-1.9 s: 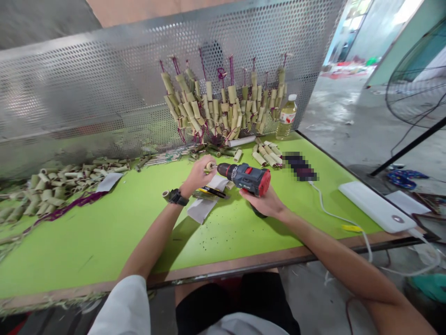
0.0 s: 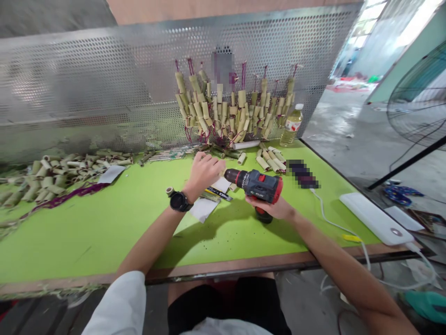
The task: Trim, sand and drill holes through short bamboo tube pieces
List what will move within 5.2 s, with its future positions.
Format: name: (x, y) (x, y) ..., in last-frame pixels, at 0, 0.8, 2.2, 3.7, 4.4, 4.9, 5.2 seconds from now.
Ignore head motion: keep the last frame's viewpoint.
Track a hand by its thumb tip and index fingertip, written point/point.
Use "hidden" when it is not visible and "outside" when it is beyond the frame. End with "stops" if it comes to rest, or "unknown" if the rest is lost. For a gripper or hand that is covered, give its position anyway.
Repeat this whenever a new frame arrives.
left hand: (219, 165)/(222, 169) (215, 174)/(224, 170) (221, 166)/(215, 173) (218, 172)/(219, 175) (213, 172)/(214, 174) (215, 176)/(215, 178) (213, 176)/(214, 178)
right hand: (244, 200)/(242, 196) (247, 194)/(247, 196) (243, 193)/(242, 191) (244, 200)/(252, 206) (244, 201)/(250, 203) stops

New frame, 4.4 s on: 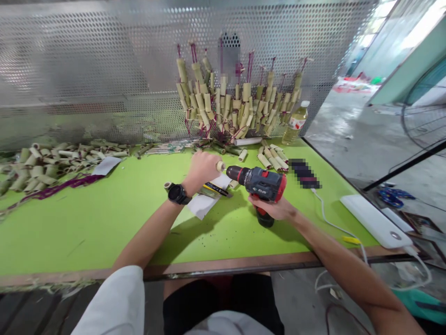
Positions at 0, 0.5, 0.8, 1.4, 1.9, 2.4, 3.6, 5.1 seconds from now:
red and blue cordless drill: (263, 184) (260, 183) (259, 181) (259, 178) (264, 183) (259, 189) (249, 197) (250, 194)
short pale bamboo tube: (220, 167) (222, 169) (219, 170) (218, 169) (218, 167) (214, 165) (216, 171) (215, 175)
left hand: (214, 168)/(215, 170) (216, 172)/(216, 175) (214, 172)/(214, 174) (215, 168)/(218, 170) (220, 167)/(222, 166) (221, 167)/(221, 162) (226, 166)/(217, 169) (223, 164)/(215, 173)
right hand: (246, 200)/(251, 202) (246, 199)/(250, 202) (246, 198)/(250, 200) (246, 195)/(250, 197) (248, 199)/(247, 197) (245, 199)/(241, 196) (239, 210)/(236, 208) (241, 206)/(239, 205)

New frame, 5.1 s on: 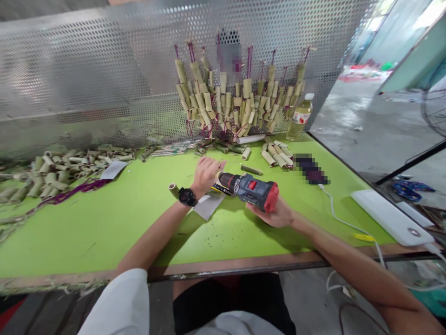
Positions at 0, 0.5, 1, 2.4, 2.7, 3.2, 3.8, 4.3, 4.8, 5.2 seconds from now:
red and blue cordless drill: (254, 193) (254, 192) (257, 186) hidden (261, 192) (260, 189) (261, 186) (259, 185) (259, 182) (265, 184)
short pale bamboo tube: (218, 175) (216, 175) (217, 171) (219, 165) (218, 165) (221, 170) (220, 171) (220, 173) (222, 168) (226, 166)
left hand: (225, 163)/(218, 173) (222, 162)/(214, 171) (222, 163)/(216, 170) (224, 165)/(226, 163) (225, 164)/(225, 163) (223, 167)/(226, 167) (219, 169)/(226, 168) (216, 172)/(225, 170) (217, 168)/(224, 165) (223, 165)/(228, 165)
right hand: (245, 205)/(243, 204) (245, 204)/(240, 202) (248, 200)/(243, 193) unknown

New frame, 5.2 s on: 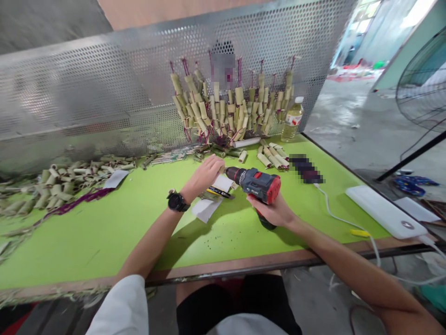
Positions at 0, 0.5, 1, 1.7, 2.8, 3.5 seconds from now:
short pale bamboo tube: (222, 169) (219, 173) (223, 171) (220, 171) (215, 170) (215, 175)

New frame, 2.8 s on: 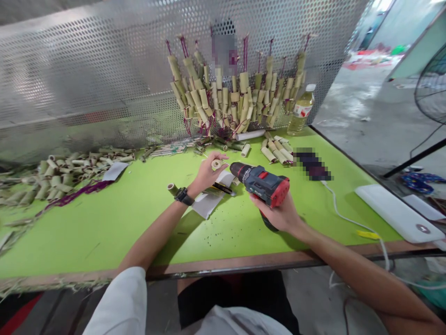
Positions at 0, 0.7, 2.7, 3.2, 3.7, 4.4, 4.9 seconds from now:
red and blue cordless drill: (265, 185) (264, 184) hidden hidden hidden (252, 207) (247, 205)
short pale bamboo tube: (217, 165) (217, 170) (225, 222) stops
left hand: (227, 164)/(223, 160) (227, 167)/(219, 166) (230, 226)/(234, 223) (230, 227)/(234, 222) (230, 226)/(235, 220) (229, 226)/(234, 221) (230, 228)/(229, 227)

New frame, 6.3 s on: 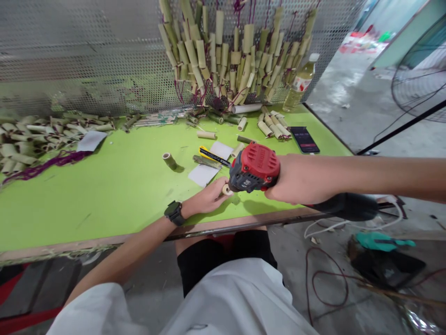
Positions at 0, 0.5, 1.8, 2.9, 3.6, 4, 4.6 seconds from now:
red and blue cordless drill: (254, 168) (254, 169) (252, 167) (259, 215) (264, 219) (263, 205) (260, 212)
left hand: (232, 192)/(234, 190) (233, 192)/(235, 188) (232, 190)/(234, 186) (229, 192)/(228, 191) (223, 185)/(226, 186) (220, 181)/(223, 183) (219, 185)/(222, 186)
right hand: (269, 192)/(270, 192) (267, 192)/(268, 192) (268, 190)/(272, 194) (276, 209)/(275, 208) (283, 208)/(276, 205) (275, 210)/(272, 209) (273, 203)/(269, 199)

